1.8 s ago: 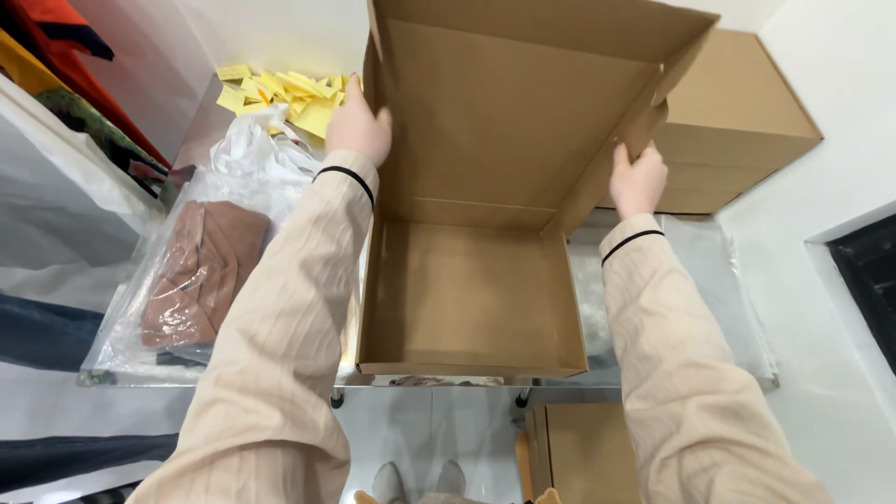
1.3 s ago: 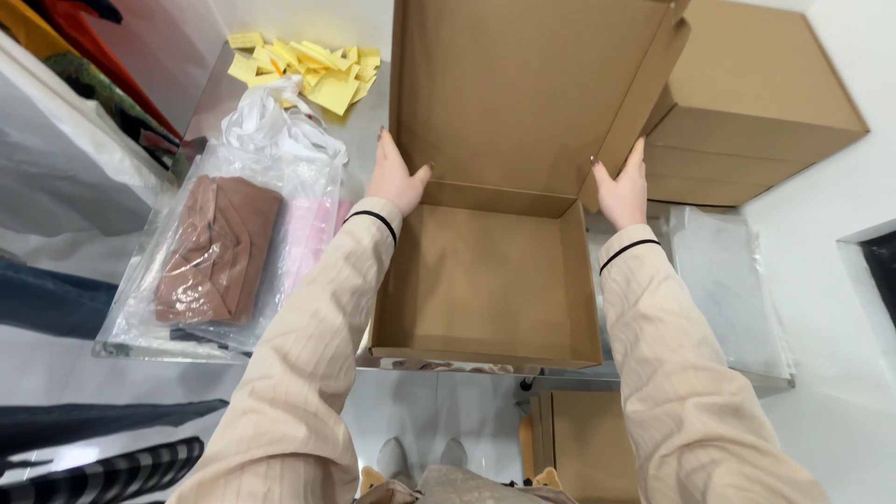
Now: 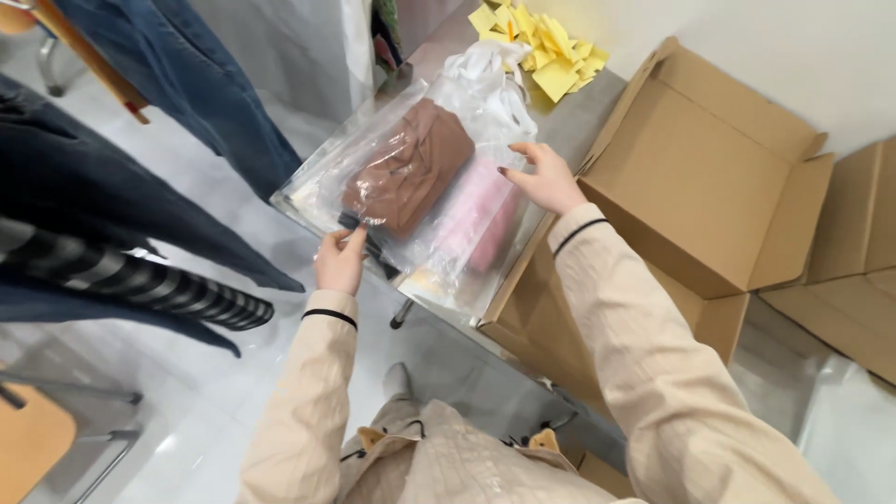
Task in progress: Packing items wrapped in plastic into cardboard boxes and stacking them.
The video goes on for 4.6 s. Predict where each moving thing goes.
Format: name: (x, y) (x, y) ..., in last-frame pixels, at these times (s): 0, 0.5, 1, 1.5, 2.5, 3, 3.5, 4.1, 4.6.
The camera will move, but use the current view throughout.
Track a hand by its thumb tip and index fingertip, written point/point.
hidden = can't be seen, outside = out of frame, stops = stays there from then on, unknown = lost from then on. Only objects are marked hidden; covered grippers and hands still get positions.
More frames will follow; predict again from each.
brown cardboard mailer box: (651, 259) (651, 259) (651, 259) (651, 259) (651, 259) (651, 259) (651, 259) (651, 259) (630, 272)
brown garment in clear plastic bag: (417, 171) (418, 181) (415, 184) (417, 212) (460, 203) (618, 304) (616, 292) (621, 293) (605, 292)
left hand: (369, 226)/(351, 236) (378, 207)/(362, 222) (379, 200)/(366, 220) (359, 226)/(356, 242) (419, 187)/(401, 198) (605, 260)/(573, 251) (614, 270)/(598, 224) (646, 270)/(647, 228) (604, 133)/(587, 140)
right hand: (508, 174)/(513, 148) (476, 119)/(493, 110) (462, 120)/(472, 120) (478, 151)/(483, 149) (549, 138)/(553, 144) (718, 313)/(718, 315) (694, 307)/(738, 302) (706, 295)/(723, 275) (784, 227)/(795, 240)

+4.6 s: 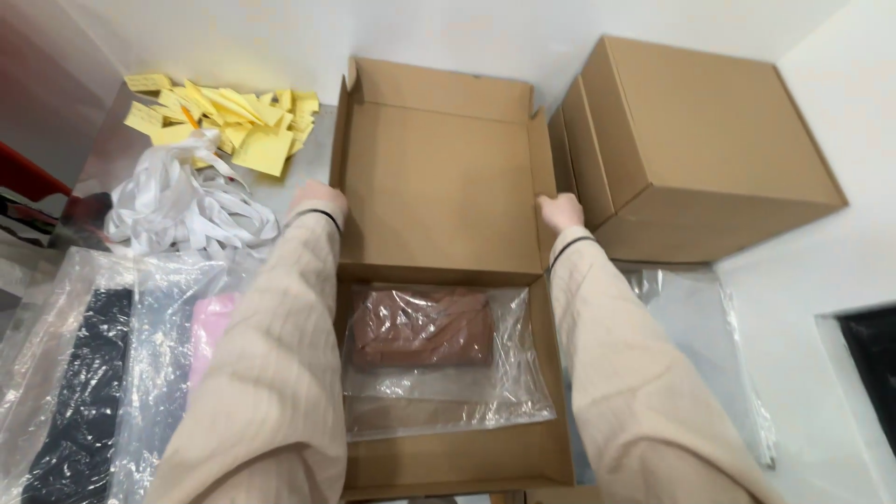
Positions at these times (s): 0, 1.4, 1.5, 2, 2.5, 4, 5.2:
brown cardboard mailer box: (445, 301) (459, 352) (459, 370) (456, 388) (430, 378) (443, 328) (426, 371)
left hand: (335, 189)/(327, 201) (300, 378)/(251, 319) (294, 403)/(256, 353) outside/(326, 467) outside/(329, 459) (237, 296)/(257, 218) (323, 454)/(266, 394)
right hand: (538, 195)/(555, 197) (650, 335)/(679, 300) (643, 366)/(689, 324) (609, 460)/(614, 417) (572, 480)/(565, 431) (707, 352)/(638, 274) (571, 430)/(609, 388)

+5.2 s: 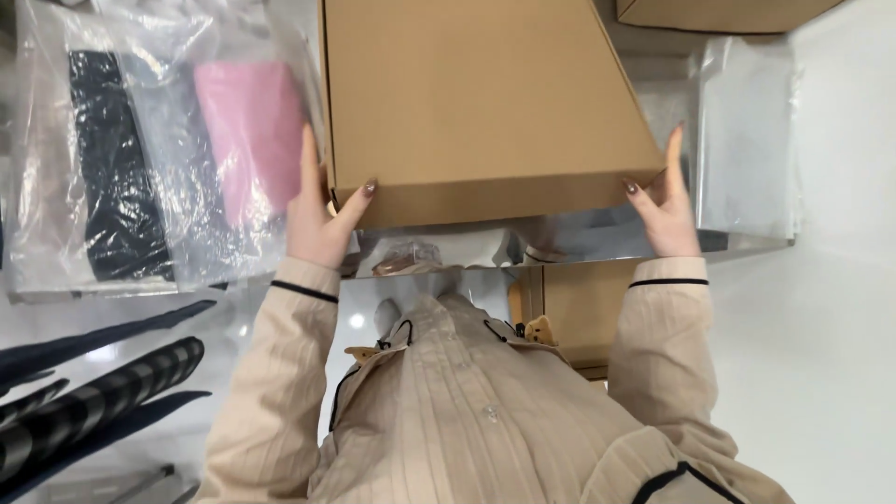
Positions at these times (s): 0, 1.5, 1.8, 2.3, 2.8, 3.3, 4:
brown cardboard mailer box: (483, 105) (455, 121) (457, 150) (493, 171) outside outside outside
left hand: (379, 188)/(307, 125) (383, 187)/(315, 153) (369, 214)/(331, 189) (332, 235)/(304, 180) outside outside outside
right hand: (629, 182)/(682, 129) (552, 167)/(594, 139) (577, 208)/(587, 200) (669, 258)/(665, 230) outside outside outside

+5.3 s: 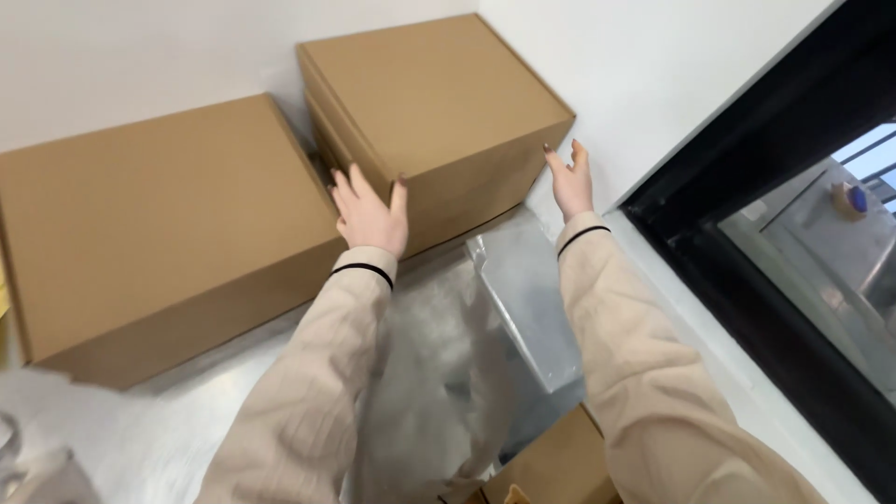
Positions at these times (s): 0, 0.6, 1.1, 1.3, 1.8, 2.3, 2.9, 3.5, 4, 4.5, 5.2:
brown cardboard mailer box: (431, 101) (441, 97) (444, 113) (449, 129) (455, 166) (455, 400) (263, 486) (251, 497) outside outside (238, 401)
left hand: (402, 182)/(352, 167) (398, 145)/(353, 138) (372, 157)/(331, 149) (380, 173)/(339, 159) (399, 243)/(353, 220) outside outside outside outside unknown
right hand: (544, 146)/(573, 142) (559, 108)/(569, 120) (563, 122)/(575, 139) (575, 141)/(588, 150) (580, 171)/(576, 170) (616, 438)/(611, 417) (413, 484)/(436, 457) outside/(437, 494) outside (443, 405)/(457, 371) (361, 273)/(372, 275)

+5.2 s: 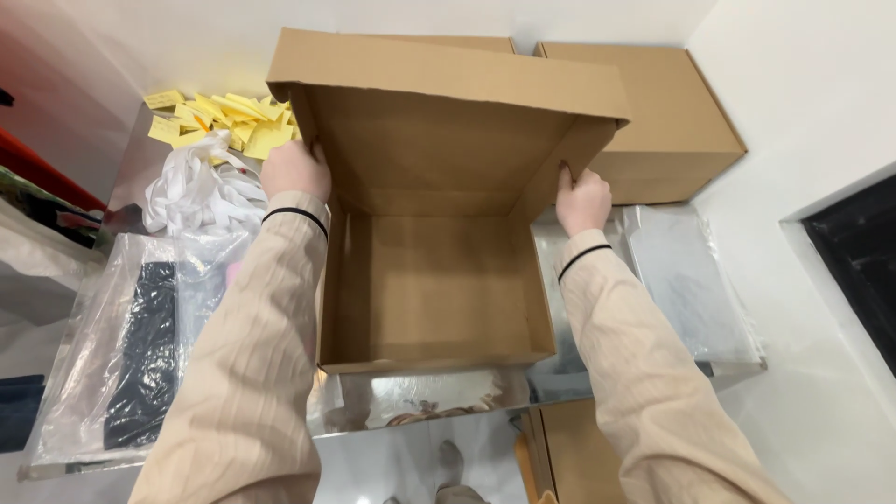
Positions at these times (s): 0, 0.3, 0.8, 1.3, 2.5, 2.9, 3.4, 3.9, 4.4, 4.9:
brown cardboard mailer box: (437, 238) (454, 260) (465, 259) (447, 246) stops
pink garment in clear plastic bag: (224, 280) (224, 280) (224, 280) (218, 317) (158, 323) (114, 315) (162, 302) (466, 312) (464, 302) (464, 300)
left hand: (322, 147)/(310, 160) (331, 128)/(309, 129) (354, 230)/(318, 215) (202, 388)/(162, 395) (132, 415)/(146, 417) (9, 390)/(37, 399) outside (380, 265)/(377, 266) (435, 291)/(420, 263) (395, 216)/(365, 181)
right hand: (567, 170)/(571, 179) (580, 144)/(588, 157) (544, 192)/(574, 162) (257, 251)/(244, 234) (209, 231)/(213, 231) (211, 216)/(203, 216) (311, 189)/(309, 196) (541, 260)/(539, 262) (493, 283)/(504, 255) (539, 212)/(558, 185)

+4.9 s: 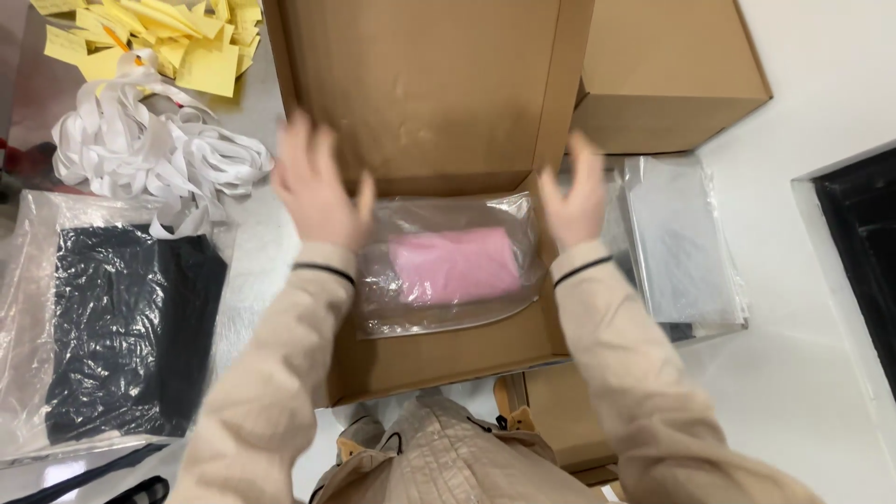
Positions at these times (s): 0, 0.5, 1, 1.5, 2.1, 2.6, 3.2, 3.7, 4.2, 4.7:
brown cardboard mailer box: (441, 217) (436, 218) (433, 174) (446, 241) (432, 260) (430, 251) (446, 229) (432, 173) (432, 174) (428, 165)
left hand: (368, 172)/(328, 130) (297, 91)/(281, 102) (289, 124)/(291, 123) (309, 282)/(243, 218) (327, 395)/(340, 348) (310, 404)/(330, 352) (196, 261)/(222, 230) (181, 140)/(193, 165) (182, 124)/(201, 142) (183, 119)/(207, 137)
right hand: (541, 170)/(566, 138) (560, 86)/(566, 105) (557, 119)/(549, 128) (591, 228)/(624, 185) (589, 359)/(555, 311) (578, 337)/(561, 313) (667, 169)/(686, 163) (666, 135)/(660, 142) (676, 140)/(652, 159) (668, 126)/(675, 149)

